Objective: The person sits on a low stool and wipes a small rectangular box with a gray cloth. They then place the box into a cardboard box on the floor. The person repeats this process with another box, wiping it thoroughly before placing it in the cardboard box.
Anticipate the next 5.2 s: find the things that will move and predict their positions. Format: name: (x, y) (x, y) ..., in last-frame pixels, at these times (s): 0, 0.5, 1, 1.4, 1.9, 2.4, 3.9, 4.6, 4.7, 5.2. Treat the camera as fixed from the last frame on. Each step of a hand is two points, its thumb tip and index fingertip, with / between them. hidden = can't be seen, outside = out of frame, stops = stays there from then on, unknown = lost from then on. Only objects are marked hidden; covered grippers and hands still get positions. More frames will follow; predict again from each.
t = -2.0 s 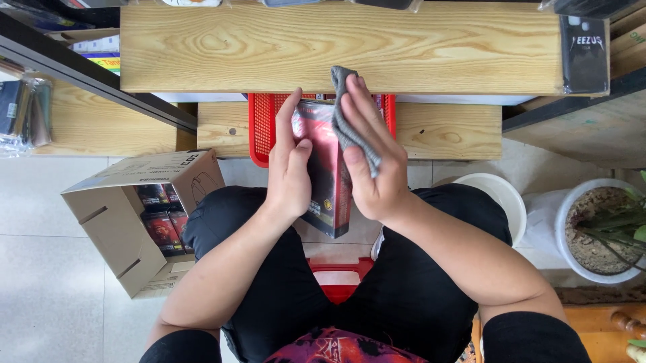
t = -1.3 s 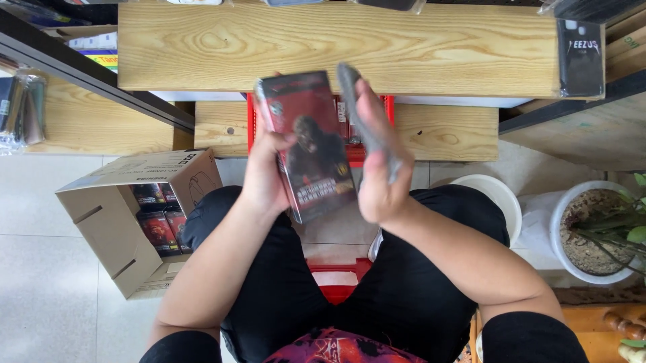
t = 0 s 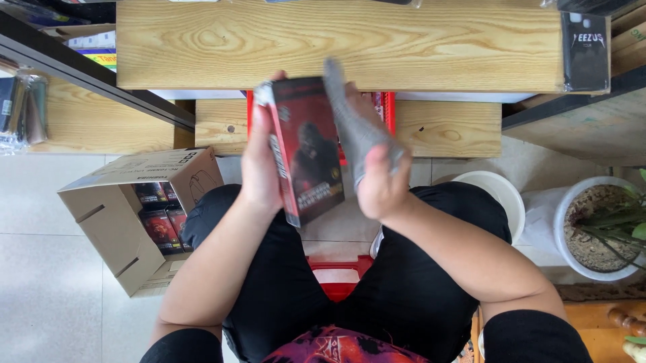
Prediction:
red and black gorilla-print box: (306, 149) (309, 197) (315, 159) (280, 132) (327, 192) (297, 148) (327, 182) (322, 168) (320, 172) (268, 135)
gray cloth: (355, 123) (324, 139) (364, 117) (290, 169) (336, 130) (334, 142) (364, 148) (365, 140) (353, 137) (292, 185)
left hand: (259, 106)/(285, 76) (284, 126)/(311, 98) (276, 119)/(299, 83) (228, 108)/(255, 70) (323, 146)/(341, 109) (246, 111)/(273, 76) (332, 177)/(292, 101) (308, 164)/(283, 95) (303, 151)/(286, 87) (207, 105)/(243, 81)
right hand: (381, 147)/(356, 99) (302, 193)/(293, 140) (375, 116)/(344, 85) (275, 226)/(256, 177) (337, 146)/(326, 94) (358, 182)/(330, 126) (383, 152)/(336, 123) (381, 130)/(346, 94) (363, 168)/(340, 107) (278, 263)/(247, 212)

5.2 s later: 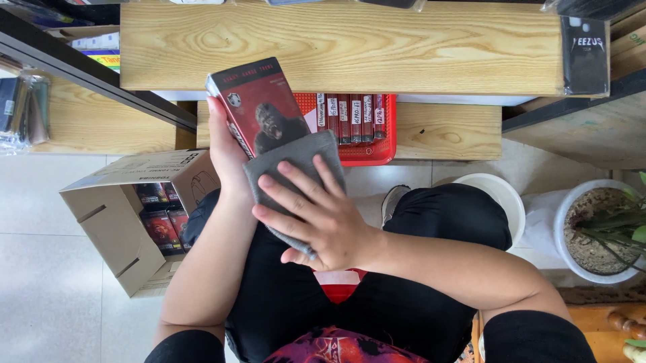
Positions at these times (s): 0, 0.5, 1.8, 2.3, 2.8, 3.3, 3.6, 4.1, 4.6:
red and black gorilla-print box: (271, 136) (311, 173) (307, 161) (279, 135) (301, 128) (249, 106) (300, 133) (271, 113) (253, 107)
gray cloth: (296, 187) (318, 147) (333, 125) (356, 132) (388, 115) (346, 144) (393, 106) (365, 140) (351, 142)
left hand: (211, 107)/(246, 83) (282, 122)/(299, 88) (265, 124)/(273, 79) (207, 117)/(257, 82) (314, 152)/(306, 125) (269, 121)/(266, 102) (316, 154)/(303, 121) (286, 138)/(278, 116) (273, 125)/(259, 97)
right hand: (281, 264)/(250, 213) (294, 201)/(274, 154) (337, 153)/(320, 111) (388, 115)/(351, 95) (416, 117)/(390, 74) (362, 158)/(348, 113) (401, 127)/(391, 80) (370, 142)/(353, 95) (355, 157)/(346, 114)

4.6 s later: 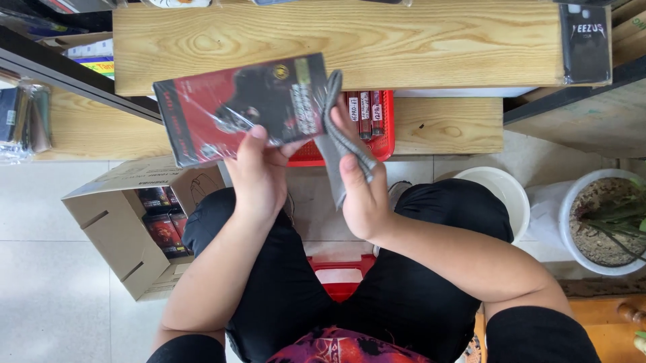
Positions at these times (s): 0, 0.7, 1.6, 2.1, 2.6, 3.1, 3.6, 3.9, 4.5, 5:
red and black gorilla-print box: (242, 109) (282, 132) (278, 135) (230, 114) (287, 134) (259, 122) (229, 111) stops
gray cloth: (340, 141) (374, 110) (373, 114) (339, 144) (384, 103) (358, 133) (335, 143) stops
left hand: (262, 127)/(248, 99) (327, 161)/(307, 126) (326, 164)/(311, 141) (290, 140)/(268, 113) (326, 172)/(311, 142) (308, 147)/(290, 120) (283, 130)/(249, 105) (288, 131)/(256, 103) (289, 131)/(260, 105) (287, 131)/(253, 106)
right hand: (344, 157)/(335, 113) (379, 130)/(373, 80) (384, 137)/(373, 83) (358, 162)/(343, 115) (404, 125)/(390, 73) (368, 144)/(356, 98) (348, 155)/(336, 113) (350, 154)/(335, 114) (348, 149)/(333, 108) (349, 146)/(329, 109)

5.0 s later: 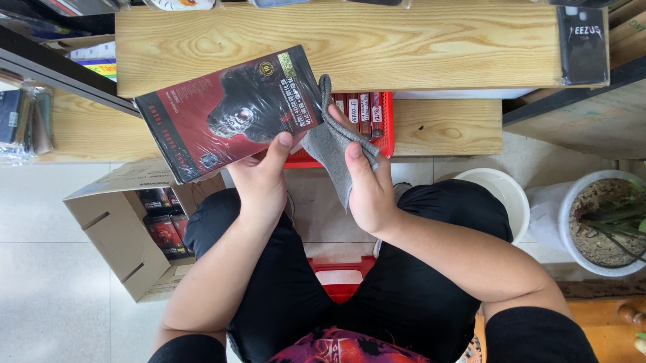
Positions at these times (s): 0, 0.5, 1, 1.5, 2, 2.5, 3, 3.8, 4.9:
red and black gorilla-print box: (230, 113) (227, 114) (223, 115) (223, 115) (224, 111) (226, 111) (224, 112) (229, 113) (278, 139)
gray cloth: (334, 143) (332, 144) (331, 146) (330, 146) (330, 147) (331, 148) (332, 149) (336, 146) (375, 111)
left hand: (287, 131)/(254, 107) (289, 134)/(258, 109) (287, 133)/(259, 107) (284, 131)/(255, 105) (285, 134)/(264, 112) (282, 132)/(260, 107) (281, 132)/(260, 108) (287, 131)/(261, 105) (325, 167)/(318, 143)
right hand: (349, 146)/(329, 109) (348, 142)/(326, 109) (348, 145)/(325, 114) (346, 145)/(324, 114) (347, 142)/(322, 113) (349, 143)/(323, 115) (349, 143)/(324, 115) (352, 143)/(330, 112) (385, 129)/(381, 77)

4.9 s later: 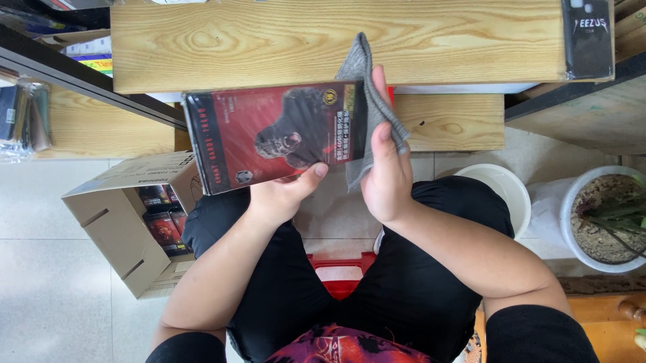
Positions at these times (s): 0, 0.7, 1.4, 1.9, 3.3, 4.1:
red and black gorilla-print box: (276, 135) (217, 112) (279, 134) (251, 117) (232, 117) (242, 118)
gray cloth: (373, 106) (331, 141) (374, 107) (349, 134) (342, 141) (347, 140)
left hand: (323, 163)/(316, 138) (279, 135)/(256, 108) (325, 168)/(313, 137) (303, 146)/(285, 118) (290, 142)/(268, 117) (294, 146)/(261, 107)
right hand: (384, 125)/(380, 71) (350, 155)/(327, 110) (389, 123)/(376, 71) (362, 138)/(349, 90) (352, 147)/(331, 105) (356, 144)/(336, 100)

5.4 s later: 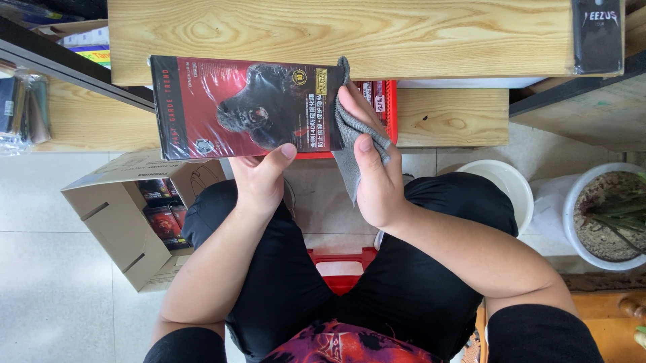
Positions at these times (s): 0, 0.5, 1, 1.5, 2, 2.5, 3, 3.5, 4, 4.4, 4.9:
red and black gorilla-print box: (247, 108) (249, 106) (253, 107) (263, 112) (254, 115) (214, 111) (270, 110) (317, 140) (348, 143) (345, 147) (341, 149)
gray cloth: (352, 132) (353, 132) (357, 127) (366, 117) (355, 134) (339, 136) (309, 163) (341, 137) (398, 94) (386, 109) (387, 112)
left hand: (298, 143)/(271, 106) (298, 144)/(270, 104) (298, 148)/(272, 106) (303, 153)/(284, 114) (309, 145)/(286, 112) (281, 130)/(263, 113) (212, 124)/(276, 92) (305, 151)/(347, 133) (350, 178)/(341, 115) (346, 183)/(333, 112) (336, 171)/(337, 110)
right hand: (363, 134)/(346, 88) (364, 133)/(347, 86) (367, 131)/(353, 84) (379, 124)/(366, 75) (364, 141)/(355, 87) (375, 126)/(345, 93) (279, 234)/(257, 185) (321, 189)/(304, 132) (449, 75)/(395, 47) (428, 131)/(363, 92) (417, 117)/(360, 86)

